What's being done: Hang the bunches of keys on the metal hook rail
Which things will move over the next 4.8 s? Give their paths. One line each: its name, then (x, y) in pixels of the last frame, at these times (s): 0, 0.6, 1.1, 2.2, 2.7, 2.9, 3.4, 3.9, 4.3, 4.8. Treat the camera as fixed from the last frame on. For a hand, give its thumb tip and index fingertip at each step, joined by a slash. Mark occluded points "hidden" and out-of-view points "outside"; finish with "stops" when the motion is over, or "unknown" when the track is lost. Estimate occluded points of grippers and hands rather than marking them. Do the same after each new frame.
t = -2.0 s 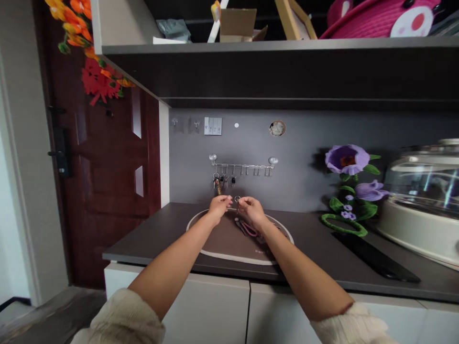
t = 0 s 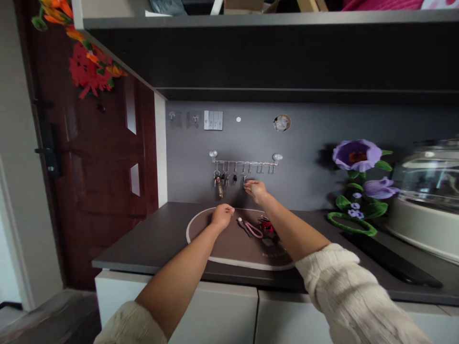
keys with pink loop strap: (250, 227) (250, 227) (250, 227) (246, 216) (246, 213) (246, 210) (251, 208) (255, 205) (255, 188) (252, 181)
left hand: (233, 210)/(235, 212) (237, 218)/(239, 217) (240, 218)/(239, 218) (234, 201)/(234, 200) (235, 201)/(234, 198) (236, 201)/(234, 198) (243, 206)/(239, 203) (240, 209)/(241, 213) stops
right hand: (246, 184)/(247, 182) (247, 210)/(247, 207) (248, 218)/(245, 218) (243, 208)/(241, 211) (243, 206)/(243, 206) (245, 204)/(245, 204) (250, 198)/(249, 199) (254, 194)/(253, 196) (255, 181)/(256, 181) (253, 174)/(253, 173)

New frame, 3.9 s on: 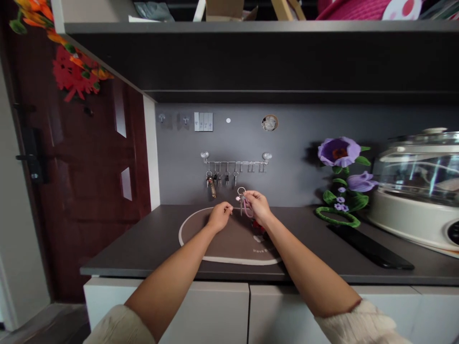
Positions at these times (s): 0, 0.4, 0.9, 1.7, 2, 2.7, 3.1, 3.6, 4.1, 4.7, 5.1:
keys with pink loop strap: (245, 203) (246, 187) (243, 180) (244, 185) stops
keys with red strap: (257, 225) (257, 225) (257, 225) (257, 225) (257, 225) (257, 225) (257, 225) (256, 223) (253, 218) (246, 209) (243, 201)
left hand: (232, 208)/(233, 212) (232, 210)/(233, 214) (232, 210)/(233, 215) (232, 210)/(233, 214) (232, 212)/(233, 214) (245, 218)/(246, 218) (253, 226)/(254, 222) (253, 221)/(254, 222) (249, 212)/(250, 211) (242, 202)/(241, 201) (239, 192)/(237, 192)
right hand: (244, 193)/(244, 194) (246, 180)/(246, 179) (244, 173)/(244, 172) (244, 177)/(244, 179) (247, 188)/(248, 185) (256, 206)/(256, 204) (259, 213)/(259, 212) (260, 214)/(258, 214) (259, 213)/(258, 213) (258, 212)/(257, 212) (255, 212)/(255, 210)

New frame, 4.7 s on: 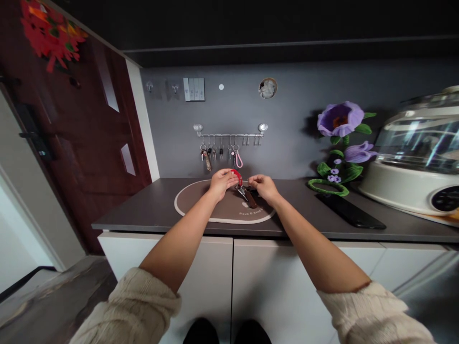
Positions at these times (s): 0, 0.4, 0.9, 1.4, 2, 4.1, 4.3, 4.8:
keys with red strap: (237, 179) (234, 171) (237, 166) (239, 167) (240, 168) (242, 154) stops
left hand: (234, 172)/(233, 171) (231, 163)/(229, 163) (231, 159)/(229, 158) (233, 159)/(232, 158) (231, 161)/(229, 161) (230, 172)/(232, 174) stops
right hand: (249, 182)/(248, 182) (247, 181)/(247, 180) (245, 174)/(245, 173) (243, 175)/(246, 174) (249, 170)/(248, 172) (245, 146)/(245, 146) (245, 150)/(246, 149) (246, 154)/(246, 151)

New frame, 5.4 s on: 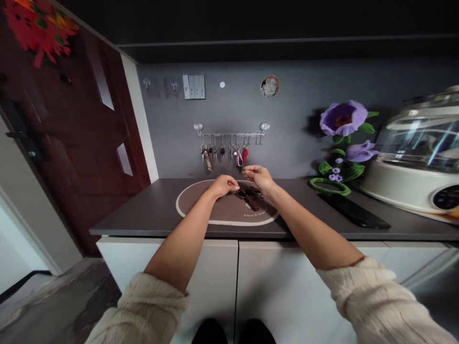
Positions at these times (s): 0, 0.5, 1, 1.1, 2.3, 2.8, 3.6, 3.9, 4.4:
black keys with brown leather fob: (250, 200) (250, 200) (243, 197) (243, 196) (240, 190) (240, 189) (240, 187) (239, 187) (235, 189)
left hand: (240, 189)/(239, 188) (239, 193)/(239, 195) (234, 184)/(236, 186) (234, 183)/(236, 185) (230, 179)/(235, 179) (232, 175)/(235, 176) (242, 178)/(241, 175) (239, 173)/(239, 175) (233, 172)/(233, 173)
right hand: (246, 172)/(245, 169) (245, 183)/(244, 180) (243, 182)/(243, 180) (243, 182)/(243, 180) (245, 176)/(243, 177) (243, 177)/(242, 178) (247, 174)/(245, 171) (249, 173)/(247, 170) (246, 176)/(245, 173)

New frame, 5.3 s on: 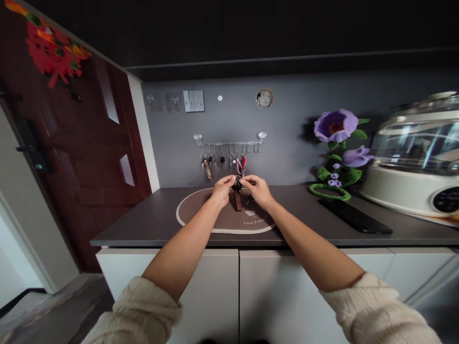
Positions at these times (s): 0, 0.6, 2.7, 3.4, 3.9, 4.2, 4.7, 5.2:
black keys with brown leather fob: (237, 192) (243, 187) hidden (247, 164) stops
left hand: (236, 177)/(236, 176) (237, 172)/(238, 172) (236, 183)/(237, 186) (237, 183)/(238, 186) (239, 188)/(240, 190) (239, 191)/(241, 192) stops
right hand: (242, 181)/(241, 181) (247, 172)/(248, 174) unknown

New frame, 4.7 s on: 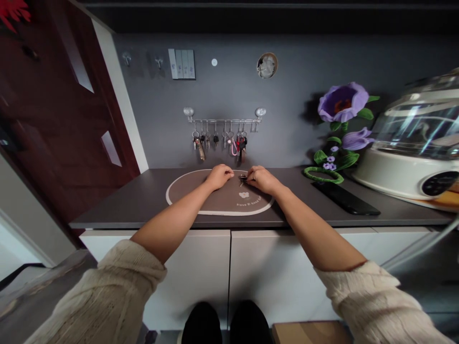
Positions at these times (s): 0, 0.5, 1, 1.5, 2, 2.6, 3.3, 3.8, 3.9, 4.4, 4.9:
bunch of metal keys: (245, 179) (243, 178) (243, 178) (244, 173) (249, 175) (238, 170) (239, 170) (246, 167) (247, 167) (251, 144) (251, 141)
left hand: (233, 174)/(234, 176) (235, 174)/(236, 175) (239, 172)/(240, 172) (242, 167)/(243, 167) (245, 172)/(244, 171) (237, 161)/(236, 161) (242, 162)/(240, 162) (240, 161)/(239, 162) (239, 162)/(239, 164) (239, 164)/(239, 167) (239, 165)/(239, 168)
right hand: (248, 182)/(247, 185) (247, 176)/(245, 179) (247, 169)/(247, 173) (247, 163)/(246, 166) (247, 163)/(246, 165) (246, 165)/(244, 165) (246, 164)/(245, 165) (250, 157)/(250, 160) (249, 154)/(250, 158) (254, 134)/(255, 138) (258, 130)/(257, 130)

